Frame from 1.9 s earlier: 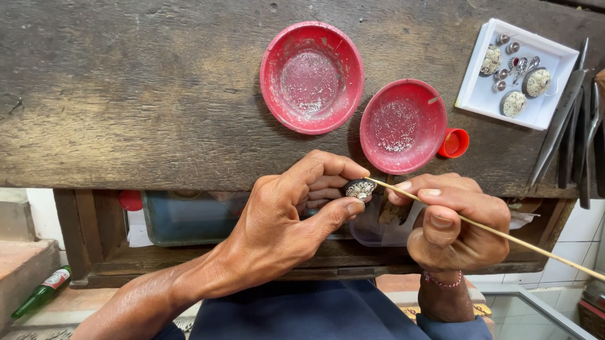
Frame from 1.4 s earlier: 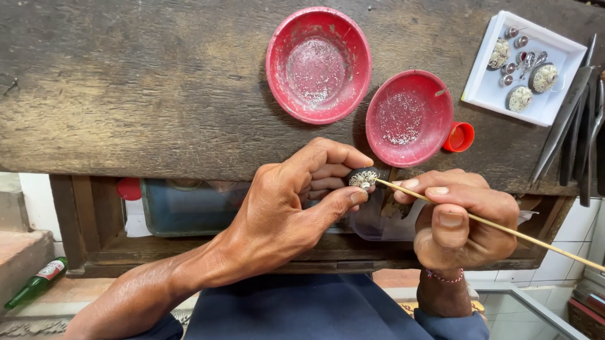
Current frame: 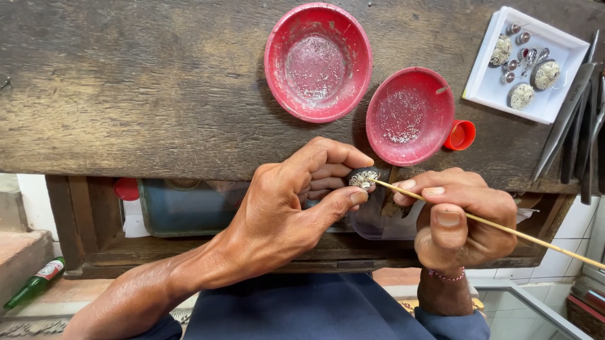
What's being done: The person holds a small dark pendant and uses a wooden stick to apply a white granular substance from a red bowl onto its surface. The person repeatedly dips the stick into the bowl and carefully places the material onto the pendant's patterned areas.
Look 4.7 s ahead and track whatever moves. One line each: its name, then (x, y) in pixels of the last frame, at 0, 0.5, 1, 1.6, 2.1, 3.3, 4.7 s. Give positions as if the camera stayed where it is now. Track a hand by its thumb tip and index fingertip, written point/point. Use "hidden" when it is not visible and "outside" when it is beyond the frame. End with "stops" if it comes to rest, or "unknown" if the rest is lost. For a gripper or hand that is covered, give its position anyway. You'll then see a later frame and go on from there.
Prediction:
thin wooden stick: (491, 224) (486, 222) (487, 222) (484, 220) (484, 221) (483, 220) (550, 206)
right hand: (446, 200)/(432, 193) (441, 199)/(433, 192) (445, 201)/(430, 195) (442, 198)/(425, 194) (442, 199)/(426, 195) (441, 199)/(426, 193) (526, 180)/(542, 167)

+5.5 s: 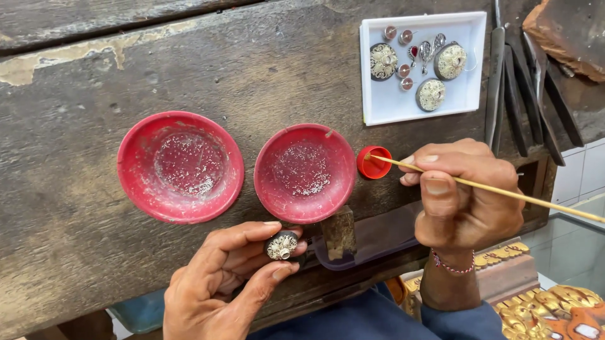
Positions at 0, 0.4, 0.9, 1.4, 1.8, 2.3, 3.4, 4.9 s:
small dark patterned pendant: (281, 246) (282, 245) (286, 247) (286, 248) (286, 246) (278, 250) (272, 262) (271, 265)
thin wooden stick: (488, 188) (487, 190) (488, 190) (488, 184) (492, 195) (455, 241) (409, 289) (411, 284)
left hand: (289, 268)/(274, 231) (291, 264)/(275, 228) (298, 268)/(276, 227) (298, 266)/(278, 228) (299, 268)/(279, 229) (286, 273)/(272, 234) (278, 274)/(270, 249) (276, 277)/(270, 248)
right hand: (437, 170)/(437, 167) (428, 169)/(428, 163) (431, 169)/(426, 159) (442, 168)/(442, 167) (458, 185)/(455, 177) (426, 238)/(422, 215) (357, 271)/(357, 256) (358, 263)/(353, 252)

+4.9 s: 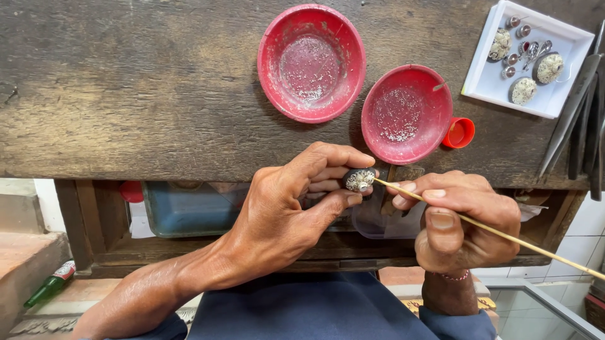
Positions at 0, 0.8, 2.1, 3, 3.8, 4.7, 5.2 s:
thin wooden stick: (491, 229) (491, 224) (486, 210) (584, 186) (585, 186) (585, 187) (579, 188)
left hand: (357, 195)/(368, 162) (369, 206)/(367, 166) (366, 202)/(368, 171) (362, 201)/(363, 164) (362, 203)/(362, 164) (363, 201)/(365, 164) (368, 201)/(368, 164)
right hand: (440, 202)/(429, 197) (440, 202)/(428, 195) (436, 193)/(423, 191) (529, 144)/(520, 150) (522, 142)/(513, 150) (525, 144)/(513, 149) (550, 168)/(532, 170)

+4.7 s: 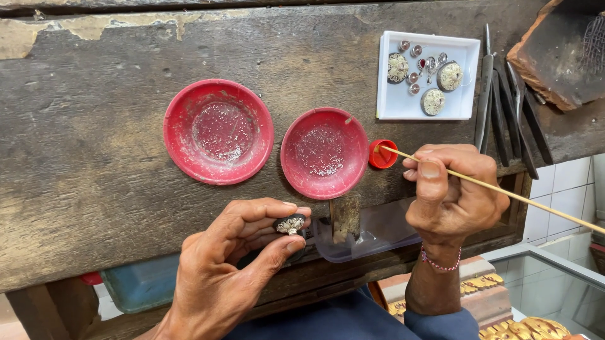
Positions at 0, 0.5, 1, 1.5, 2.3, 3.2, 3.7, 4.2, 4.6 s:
small dark patterned pendant: (290, 224) (291, 225) (284, 228) (286, 229) (286, 229) (284, 230) (282, 235) (265, 230) (270, 231)
thin wooden stick: (493, 188) (483, 194) (410, 225) (411, 225) (409, 224) (425, 222) (333, 208) (283, 200) (348, 189)
larger red bowl with granules: (218, 131) (218, 131) (218, 131) (218, 131) (218, 131) (218, 131) (218, 131) (229, 137) (238, 146)
left hand: (298, 245)/(290, 210) (299, 246)/(292, 211) (296, 247)/(286, 213) (296, 247)/(288, 214) (296, 246)/(287, 215) (295, 248)/(286, 217) (279, 250)/(289, 219) (270, 247)/(268, 213) (272, 246)/(277, 215)
right hand: (435, 157)/(430, 160) (453, 181)/(446, 180) (370, 219)/(364, 208) (363, 218)/(360, 208) (363, 218)/(361, 210) (384, 216)/(381, 198) (307, 196)/(296, 178) (256, 177)/(236, 157) (341, 210)/(332, 153)

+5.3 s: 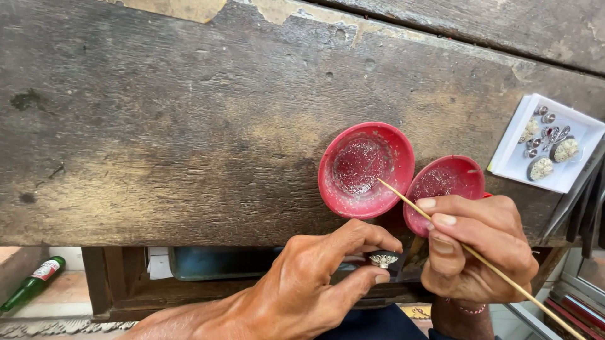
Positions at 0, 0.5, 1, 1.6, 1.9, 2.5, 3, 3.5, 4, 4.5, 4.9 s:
thin wooden stick: (482, 259) (475, 257) (471, 256) (473, 255) (472, 255) (473, 255) (507, 270) (513, 293) stops
right hand: (446, 227)/(444, 225) (437, 225)/(437, 223) (433, 221)/(433, 219) (433, 219)/(431, 217) (433, 218)/(429, 217) (430, 218)/(433, 219) (468, 250)/(467, 232) (486, 279)/(476, 266) (479, 277)/(468, 261) stops

